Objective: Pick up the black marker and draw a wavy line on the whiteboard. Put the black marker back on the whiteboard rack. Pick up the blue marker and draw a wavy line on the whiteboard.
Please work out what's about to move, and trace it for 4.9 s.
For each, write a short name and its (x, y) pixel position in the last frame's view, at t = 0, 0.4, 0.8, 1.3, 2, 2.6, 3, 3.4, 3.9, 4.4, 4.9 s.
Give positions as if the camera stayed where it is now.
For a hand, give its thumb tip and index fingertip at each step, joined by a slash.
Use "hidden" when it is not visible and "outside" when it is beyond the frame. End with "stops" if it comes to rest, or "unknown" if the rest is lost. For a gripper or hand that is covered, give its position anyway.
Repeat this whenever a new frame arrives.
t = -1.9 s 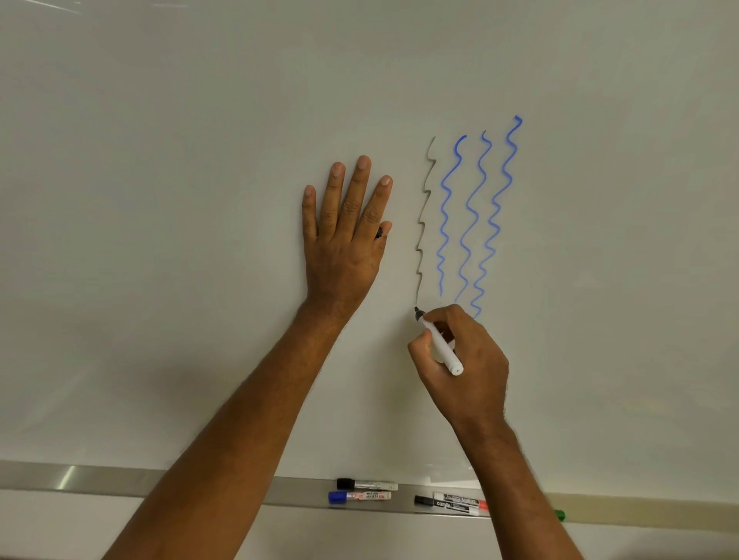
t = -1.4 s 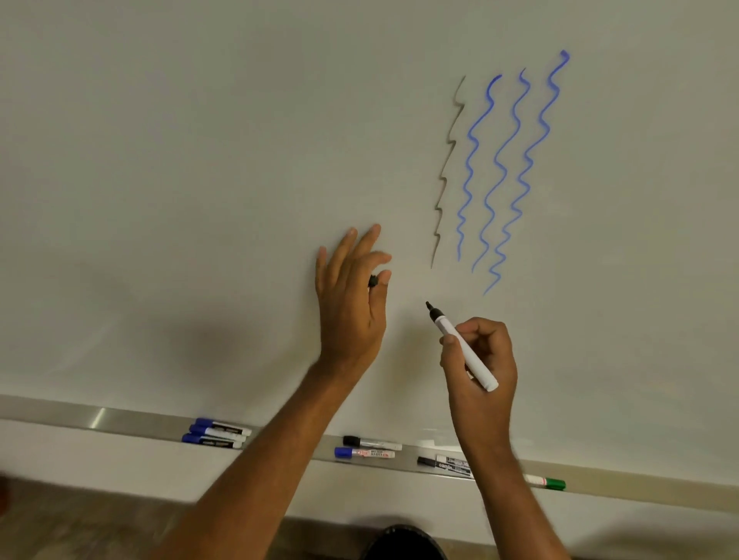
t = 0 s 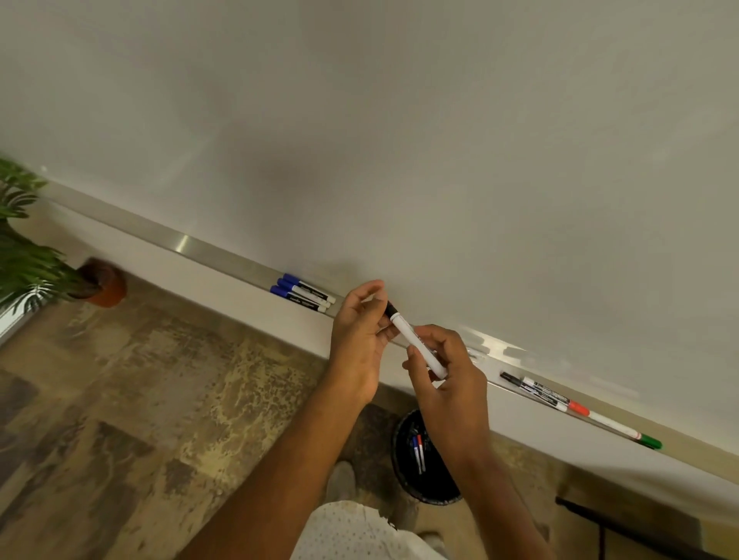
white marker with black cap: (415, 339) (375, 339) (352, 333) (328, 319) (307, 294) stops
left hand: (382, 298)/(385, 291) (348, 306)/(349, 306) (326, 302)/(326, 302) (298, 296)/(299, 298) (292, 293)/(280, 274) (306, 306)/(286, 281) (308, 309)/(290, 282) (350, 334)/(338, 306) (418, 367)/(417, 340) (423, 350)/(428, 343) (436, 350)/(440, 350)
right hand: (410, 354)/(410, 332) (370, 344)/(369, 338) (345, 333)/(348, 328) (328, 322)/(325, 314) (324, 303)/(321, 296) (331, 315)/(319, 296) (343, 322)/(333, 306) (379, 342)/(377, 323) (459, 375)/(459, 355) (465, 368)/(463, 356) (474, 374)/(473, 366)

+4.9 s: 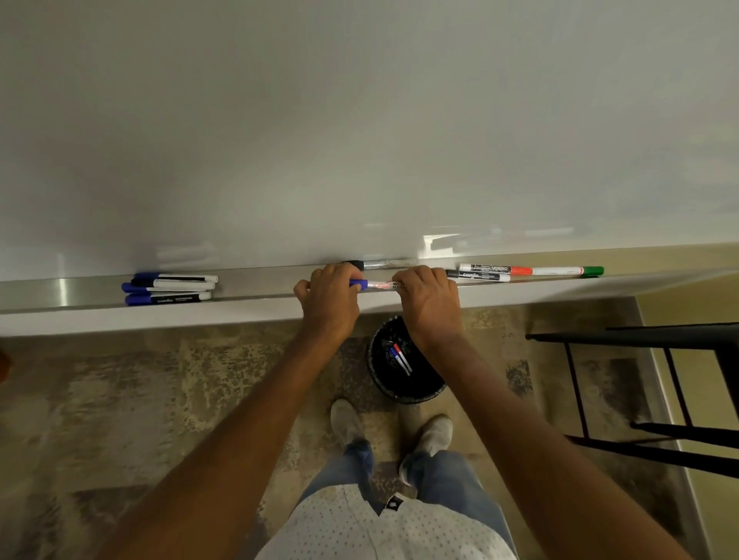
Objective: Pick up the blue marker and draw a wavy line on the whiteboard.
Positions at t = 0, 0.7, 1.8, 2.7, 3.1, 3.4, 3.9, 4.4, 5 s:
blue-capped marker with red label: (380, 285) (483, 286) hidden hidden hidden hidden hidden hidden (723, 11)
left hand: (355, 283)/(360, 280) (491, 254)/(488, 262) (620, 235)/(681, 292) unknown
right hand: (406, 289)/(401, 281) (498, 281)/(474, 292) (668, 296)/(577, 294) unknown

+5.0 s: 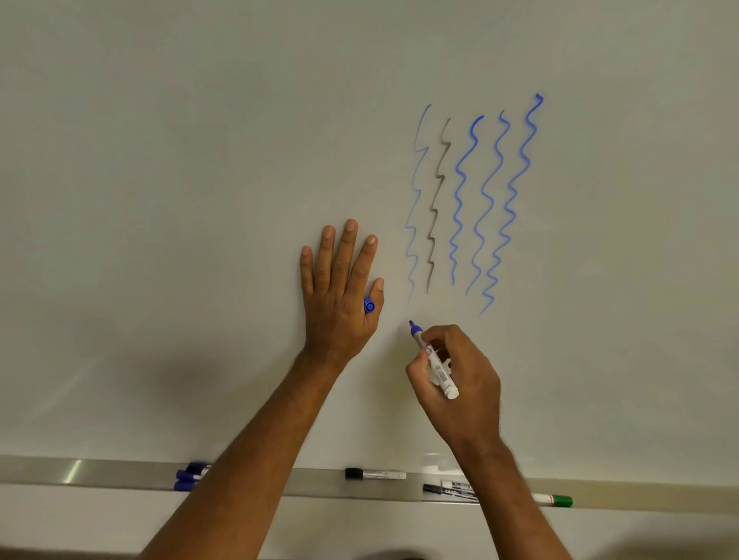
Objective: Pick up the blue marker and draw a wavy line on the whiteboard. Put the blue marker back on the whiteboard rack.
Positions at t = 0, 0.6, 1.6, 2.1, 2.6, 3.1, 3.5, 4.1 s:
blue-capped marker with red label: (434, 361) (465, 428) (418, 512) (398, 510) (346, 504) (303, 505) (271, 504) (241, 501)
left hand: (376, 276)/(362, 235) (382, 399)/(388, 397) (375, 469)/(387, 473) (354, 471)/(360, 467) (307, 470)/(310, 472) (261, 474)/(264, 476) (237, 484)/(232, 483) (201, 487)/(197, 489)
right hand: (422, 353)/(422, 345) (457, 421)/(457, 416) (417, 518)/(414, 502) (394, 520)/(389, 495) (346, 518)/(348, 509) (289, 510)/(293, 510) (262, 503)/(262, 504) (251, 501)/(243, 491)

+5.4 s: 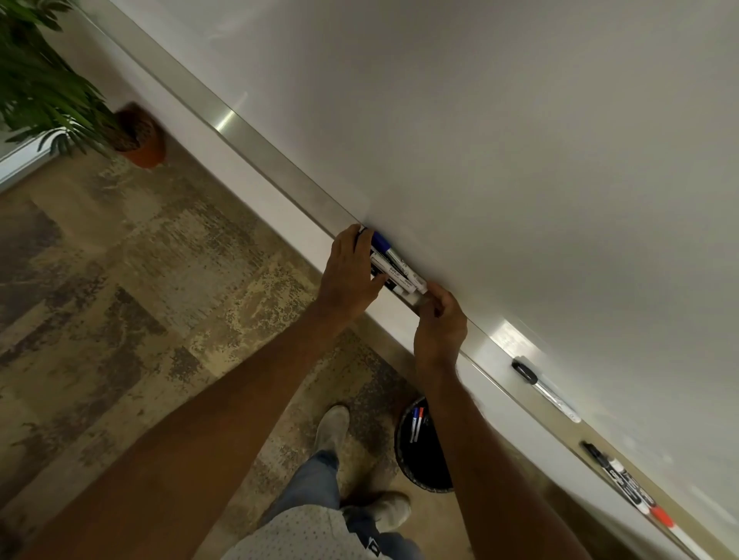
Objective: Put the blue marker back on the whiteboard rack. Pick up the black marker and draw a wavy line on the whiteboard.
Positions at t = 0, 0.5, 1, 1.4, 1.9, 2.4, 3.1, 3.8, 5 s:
black-capped marker with red label: (546, 391) (546, 391) (546, 391) (544, 389) (537, 402) (553, 421) outside hidden outside
left hand: (385, 275)/(367, 230) (390, 285)/(371, 232) (448, 332)/(443, 293) (512, 402)/(522, 371) (523, 399)/(532, 384) (557, 406)/(557, 403) outside outside unknown
right hand: (432, 303)/(432, 284) (451, 318)/(452, 302) (503, 365)/(507, 348) (553, 414)/(551, 398) (554, 425)/(555, 411) (571, 444)/(571, 435) outside outside unknown

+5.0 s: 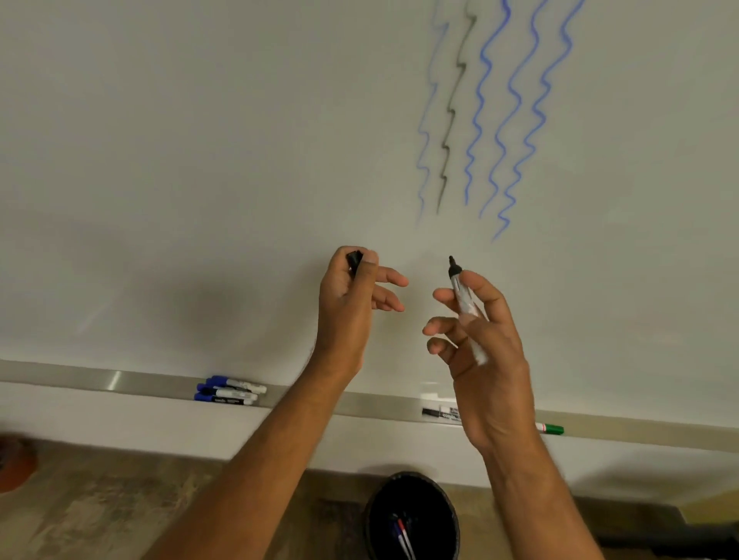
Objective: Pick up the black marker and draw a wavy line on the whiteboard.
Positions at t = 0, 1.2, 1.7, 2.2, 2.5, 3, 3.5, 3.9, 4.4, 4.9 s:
black-capped marker with red label: (468, 311) (433, 29) (408, 103) (398, 199) (399, 238) (408, 297) (471, 393) (480, 454) (506, 468) (483, 482)
left hand: (369, 255)/(379, 264) (325, 57)/(321, 6) (328, 71)/(319, 18) (333, 111)/(322, 59) (340, 150)/(330, 104) (356, 214)/(342, 174) (395, 335)/(403, 351) (424, 399)/(439, 424) (444, 413)/(468, 439) (433, 445)/(445, 453)
right hand: (457, 318)/(451, 282) (417, 2)/outside (397, 95)/(401, 72) (391, 184)/(393, 170) (394, 228)/(396, 218) (401, 291)/(403, 278) (458, 393)/(459, 384) (485, 460)/(477, 448) (503, 472)/(497, 456) (490, 493)/(476, 475)

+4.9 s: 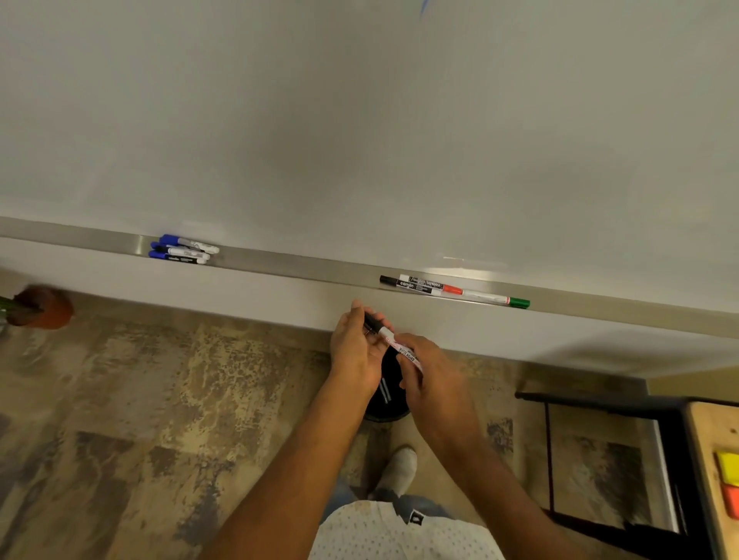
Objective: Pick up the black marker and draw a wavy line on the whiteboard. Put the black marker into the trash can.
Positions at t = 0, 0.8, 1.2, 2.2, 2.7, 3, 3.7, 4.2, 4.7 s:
black-capped marker with red label: (396, 344) (373, 386) (371, 391) hidden hidden hidden hidden hidden hidden
black Camlin marker with black label: (411, 286) (411, 286) (411, 286) (411, 286) (411, 286) (411, 286) (408, 285) (410, 286) (393, 283)
left hand: (362, 308)/(373, 316) (355, 373)/(354, 370) (355, 380)/(352, 375) (361, 388)/(360, 380) (368, 375)/(368, 364) (377, 355)/(379, 343) (383, 284)/(385, 272) (387, 281)/(388, 275) (368, 258)/(372, 258)
right hand: (404, 355)/(396, 337) (380, 390)/(376, 387) (380, 399)/(375, 394) (391, 395)/(391, 392) (392, 373)/(392, 369) (402, 350)/(399, 345) (415, 285)/(415, 282) (412, 287)/(414, 281) (388, 290)/(389, 283)

